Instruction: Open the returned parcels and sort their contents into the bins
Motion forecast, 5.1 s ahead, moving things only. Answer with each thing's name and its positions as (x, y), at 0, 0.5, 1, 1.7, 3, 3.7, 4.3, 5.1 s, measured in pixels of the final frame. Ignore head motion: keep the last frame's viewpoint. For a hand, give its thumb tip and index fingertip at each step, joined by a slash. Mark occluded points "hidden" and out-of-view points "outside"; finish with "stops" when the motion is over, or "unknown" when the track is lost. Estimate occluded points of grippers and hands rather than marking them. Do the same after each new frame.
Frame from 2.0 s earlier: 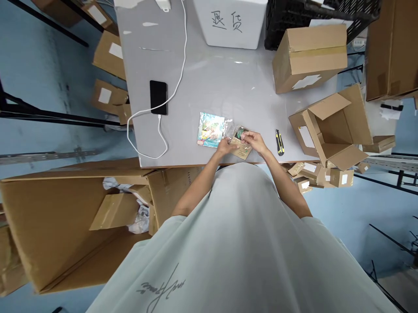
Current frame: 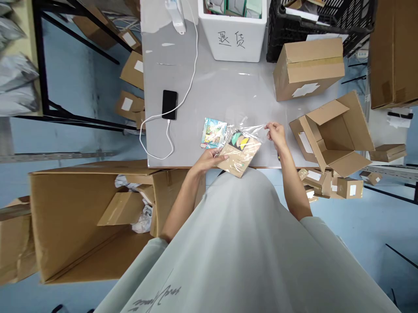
tan card packet with colourful window: (239, 154) (227, 151) (227, 157) (221, 163) (251, 129) stops
clear plastic bag: (240, 147) (228, 147) (225, 155) (217, 162) (232, 141) (298, 170) (333, 143) (318, 136)
left hand: (230, 157)/(229, 154) (217, 157)/(217, 151) (214, 161)/(216, 154) (204, 165)/(206, 157) (217, 157)/(224, 156) (282, 146)/(281, 151) (318, 141)/(325, 137) (214, 144)/(209, 137)
right hand: (264, 125)/(266, 128) (270, 123)/(267, 128) (243, 151)/(243, 147) (225, 165)/(238, 164) (235, 149)/(238, 146) (322, 167)/(312, 171) (339, 147)/(338, 146) (250, 143)/(248, 141)

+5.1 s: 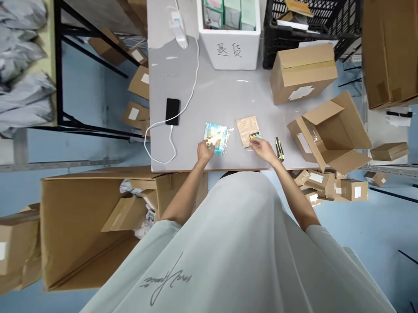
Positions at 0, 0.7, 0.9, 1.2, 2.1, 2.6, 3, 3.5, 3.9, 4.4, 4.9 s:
turquoise children's picture book: (215, 138) (215, 142) (215, 141) (216, 132) (235, 121) (246, 128) (253, 129) (254, 131) (256, 134) (256, 138) (253, 141)
clear plastic bag: (217, 138) (217, 142) (217, 141) (217, 132) (237, 122) (248, 128) (250, 128) (251, 131) (253, 134) (253, 137) (250, 140)
left hand: (214, 147)/(209, 141) (210, 150)/(207, 151) (211, 146)/(210, 149) (205, 144)/(208, 142) (225, 137)/(226, 133) (234, 144)/(230, 140) (223, 140)/(223, 135) (219, 138)/(221, 137) (225, 145)/(223, 139) (225, 150)/(223, 147) (224, 152)/(222, 148)
right hand: (249, 145)/(247, 143) (223, 153)/(224, 151) (226, 151)/(227, 151) (230, 144)/(235, 145) (258, 138)/(259, 145) (258, 138)/(258, 131) (260, 132)/(261, 129) (262, 135)/(264, 131) (263, 138)/(265, 134) (265, 142)/(267, 136) (262, 145)/(264, 138)

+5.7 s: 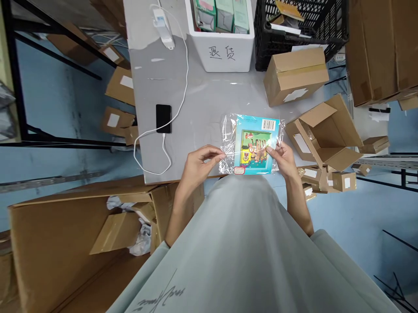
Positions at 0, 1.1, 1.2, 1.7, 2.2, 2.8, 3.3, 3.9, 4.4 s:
turquoise children's picture book: (255, 145) (256, 145) (258, 141) (263, 145) (235, 146) (234, 143) (238, 145) (241, 141) (239, 148)
clear plastic bag: (251, 144) (251, 145) (252, 142) (259, 146) (235, 154) (235, 151) (237, 152) (240, 148) (241, 153)
left hand: (227, 155)/(223, 157) (230, 156)/(229, 150) (227, 153)/(229, 153) (242, 162)/(241, 162) (237, 158)/(240, 161) (238, 156)/(240, 157) (236, 155)/(237, 156) (227, 145)/(224, 151) (232, 147)/(229, 152)
right hand: (266, 148)/(266, 142) (268, 144)/(265, 141) (269, 143)/(264, 138) (271, 144)/(263, 138) (237, 150)/(241, 163) (232, 155)/(240, 160) (233, 160)/(238, 161) (255, 146)/(257, 149) (242, 148)/(246, 150)

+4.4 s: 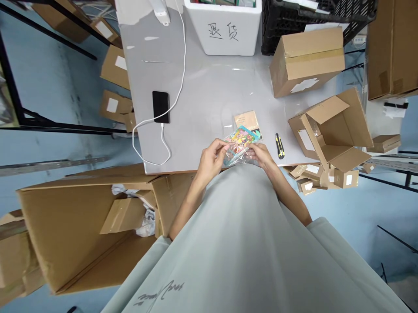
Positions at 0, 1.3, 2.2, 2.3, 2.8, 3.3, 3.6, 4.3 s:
turquoise children's picture book: (240, 144) (259, 136) (256, 135) (256, 135) (247, 139) (234, 141) (211, 127) (229, 127)
clear plastic bag: (241, 150) (249, 142) (250, 143) (247, 144) (245, 147) (253, 145) (273, 148) (301, 145)
left hand: (231, 146)/(228, 149) (214, 132)/(209, 136) (223, 145)/(224, 141) (216, 145)/(220, 147) (231, 149)/(227, 144) (217, 146)/(214, 141) (194, 129)/(191, 126) (265, 144)/(262, 152)
right hand: (243, 143)/(247, 146) (267, 147)/(270, 151) (264, 150)/(266, 153) (263, 150)/(266, 152) (265, 158)/(263, 152) (281, 141)/(278, 143) (303, 149)/(301, 151) (318, 164)/(318, 163)

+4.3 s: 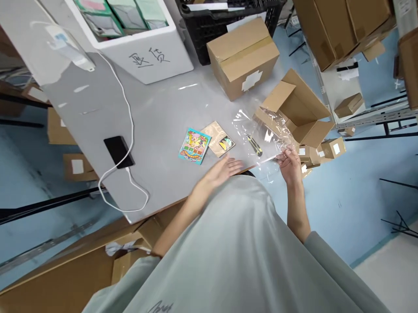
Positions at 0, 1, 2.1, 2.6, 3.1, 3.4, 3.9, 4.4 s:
tan card packet with colourful window: (218, 139) (218, 139) (218, 139) (214, 138) (184, 145) stops
turquoise children's picture book: (195, 146) (195, 146) (195, 146) (195, 146) (199, 143) (193, 145) (183, 155) (201, 150)
clear plastic bag: (263, 139) (275, 153) (286, 125) (283, 121) stops
left hand: (231, 151)/(233, 158) (270, 130)/(265, 136) (238, 122)/(237, 118) (194, 161)/(186, 157) (197, 157)/(194, 152) (198, 159)/(199, 156) (154, 151)/(179, 153) (184, 159)/(190, 150)
right hand: (284, 151)/(286, 149) (302, 140)/(296, 144) (293, 123)/(298, 116) (226, 145)/(223, 141) (199, 157)/(202, 154) (196, 150)/(197, 152) (199, 158)/(197, 159) (213, 150)/(217, 141)

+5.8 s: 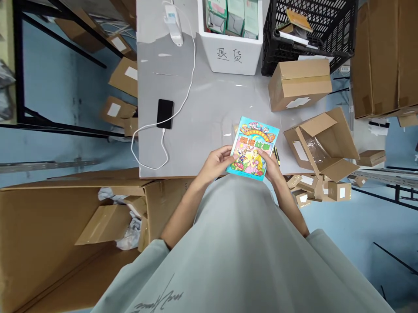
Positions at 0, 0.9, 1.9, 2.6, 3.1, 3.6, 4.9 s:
turquoise children's picture book: (253, 149) (246, 144) (244, 150) (241, 147) (241, 147) (242, 150) (247, 159)
left hand: (240, 156)/(240, 151) (251, 165)/(251, 157) (232, 157)/(231, 145) (231, 155)/(230, 142) (231, 156)/(229, 143) (232, 157)/(229, 145) (238, 153)/(238, 148)
right hand: (256, 148)/(251, 146) (246, 147)/(245, 143) (249, 153)/(244, 148) (247, 151)/(241, 145) (247, 152)/(241, 147) (248, 154)/(242, 149) (257, 144)/(248, 144)

